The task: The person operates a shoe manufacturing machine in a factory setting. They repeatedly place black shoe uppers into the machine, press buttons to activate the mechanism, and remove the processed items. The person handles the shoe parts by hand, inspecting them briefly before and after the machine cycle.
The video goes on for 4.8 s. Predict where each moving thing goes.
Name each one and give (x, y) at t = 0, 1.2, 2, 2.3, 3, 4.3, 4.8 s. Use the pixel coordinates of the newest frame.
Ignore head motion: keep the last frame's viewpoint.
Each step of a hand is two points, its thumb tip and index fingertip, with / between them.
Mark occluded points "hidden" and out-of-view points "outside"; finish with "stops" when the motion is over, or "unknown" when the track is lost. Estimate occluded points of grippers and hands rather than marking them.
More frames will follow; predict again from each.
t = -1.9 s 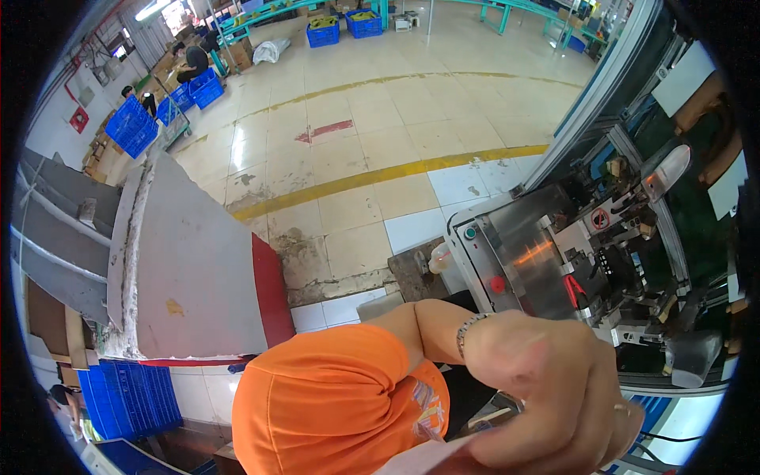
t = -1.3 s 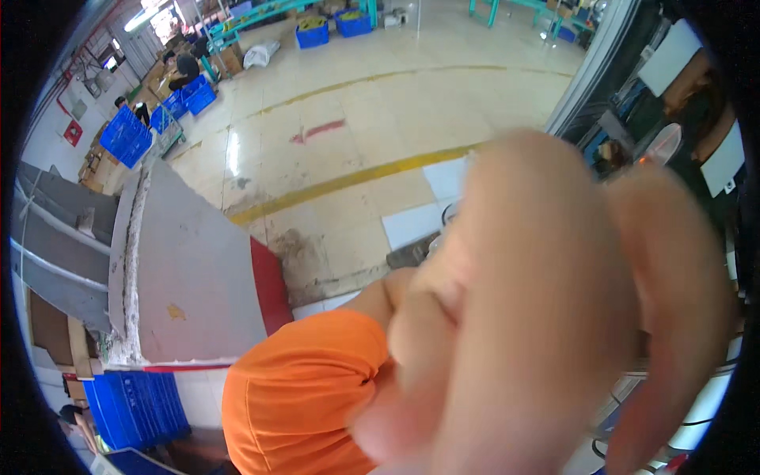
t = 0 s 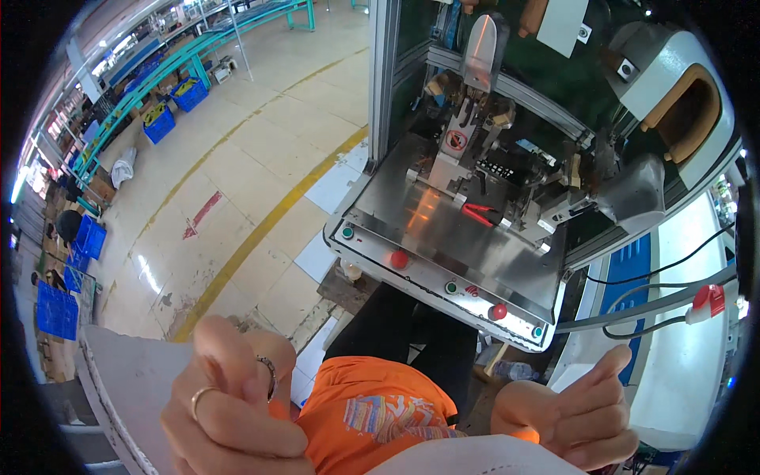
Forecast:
left hand: outside (350, 277)/(360, 281) (460, 286)/(462, 274) (463, 284)/(464, 274) (462, 284)/(464, 274) (449, 277)/(455, 264) (445, 272)/(450, 262)
right hand: (544, 459)/(575, 450) (539, 302)/(536, 302) (532, 300)/(534, 300) (536, 299)/(538, 298) (536, 298)/(537, 299) (529, 339)/(532, 338) (520, 470)/(523, 471)

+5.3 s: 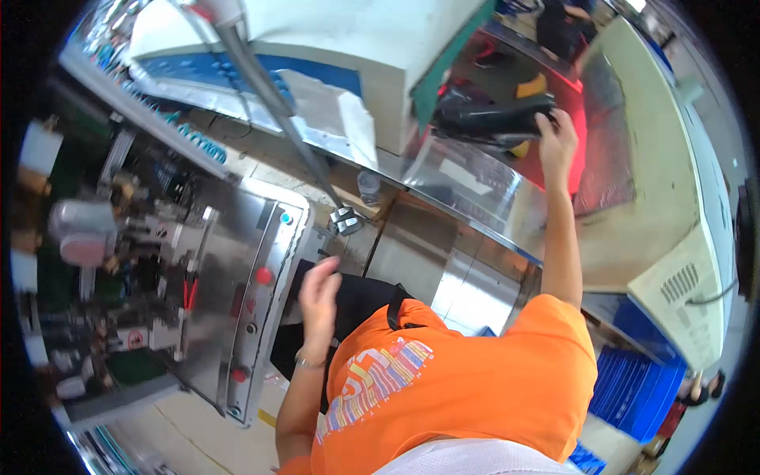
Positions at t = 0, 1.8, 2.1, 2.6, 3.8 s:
black boot upper: (496, 121) (64, 359) (73, 274) hidden (53, 350)
left hand: (327, 276)/(331, 264) (78, 286)/(63, 271) (66, 236)/(64, 247) (88, 280)/(62, 278) (162, 251)/(123, 234)
right hand: (539, 118)/(541, 112) (82, 183)/(92, 186) (70, 165)/(76, 174) (149, 210)/(142, 225) (179, 235)/(175, 244)

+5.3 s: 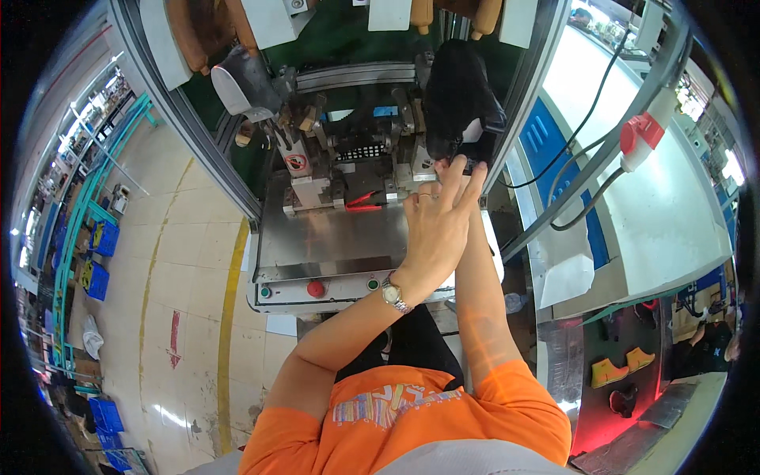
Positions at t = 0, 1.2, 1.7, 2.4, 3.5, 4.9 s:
black boot upper: (461, 104) (454, 84) stops
left hand: (455, 213)/(480, 170) (361, 300)/(370, 288) (348, 296)/(354, 288) (350, 297)/(354, 292) (350, 294)/(353, 293) (279, 291)/(277, 284)
right hand: (459, 156)/(450, 155) (494, 261)/(507, 251) (484, 266)/(502, 253) (493, 263)/(504, 260) (491, 261)/(502, 258) (603, 378)/(606, 380)

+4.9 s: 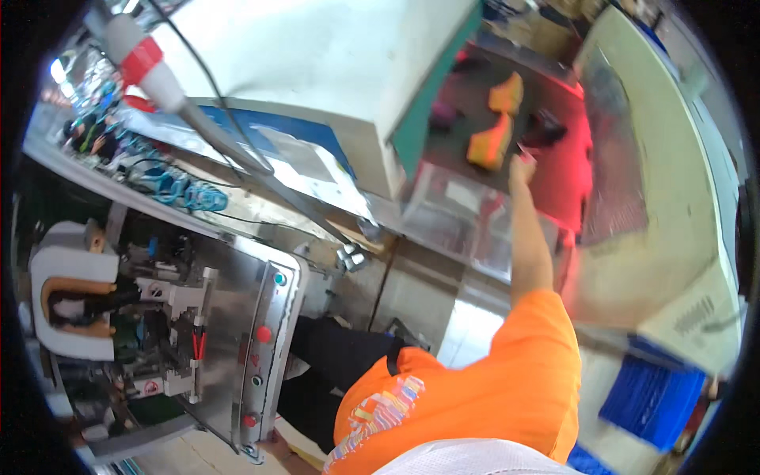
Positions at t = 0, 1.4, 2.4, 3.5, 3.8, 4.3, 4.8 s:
black shoe upper: (544, 127) (514, 212) (158, 459) (93, 381) (97, 395) (103, 419) (94, 402)
left hand: (256, 427)/(254, 423) (278, 402)/(291, 391) (184, 436)/(168, 424) (85, 390)/(82, 380) (98, 410)/(95, 405) (114, 436)/(104, 430) (127, 432)/(111, 420)
right hand: (519, 156)/(525, 153) (582, 203)/(537, 195) (149, 405)/(140, 397) (72, 352)/(72, 349) (91, 358)/(94, 354) (132, 374)/(134, 377) (130, 351)/(139, 355)

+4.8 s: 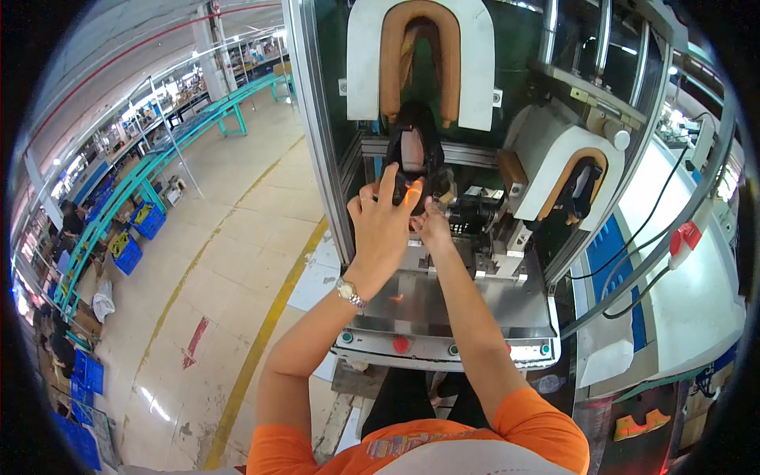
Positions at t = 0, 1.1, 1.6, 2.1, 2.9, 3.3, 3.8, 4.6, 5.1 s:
black boot upper: (577, 190) (577, 190) (577, 190) (577, 190) (587, 271) (527, 336) (570, 439) (655, 440) (655, 440)
left hand: (399, 209)/(417, 187) (402, 216)/(420, 191) (327, 322)/(307, 305) (340, 333)/(321, 323) (561, 351)/(550, 305) (541, 352)/(543, 345) (541, 414)/(536, 421) (488, 367)/(493, 361) (477, 351)/(481, 339)
right hand: (428, 196)/(425, 207) (428, 203)/(421, 209) (554, 303)/(546, 304) (634, 239)/(635, 236) (604, 313)/(611, 296) (583, 393)/(613, 357) (583, 444)/(586, 439) (576, 414)/(582, 409) (538, 336)/(541, 334)

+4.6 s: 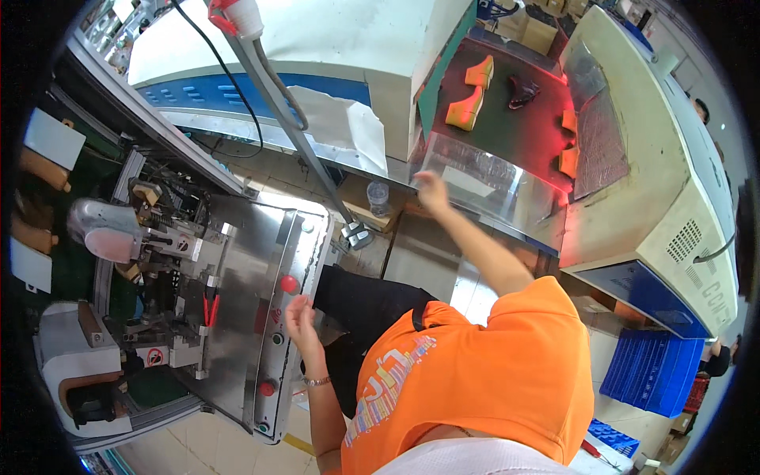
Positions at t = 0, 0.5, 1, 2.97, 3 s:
left hand: (304, 307)/(300, 299) (286, 312)/(274, 306) (287, 312)/(281, 307) (294, 314)/(269, 311) (295, 312)/(268, 311)
right hand: (418, 184)/(415, 176) (291, 229)/(291, 225) (291, 231)/(291, 225) (264, 311)/(258, 307) (265, 312)/(260, 309)

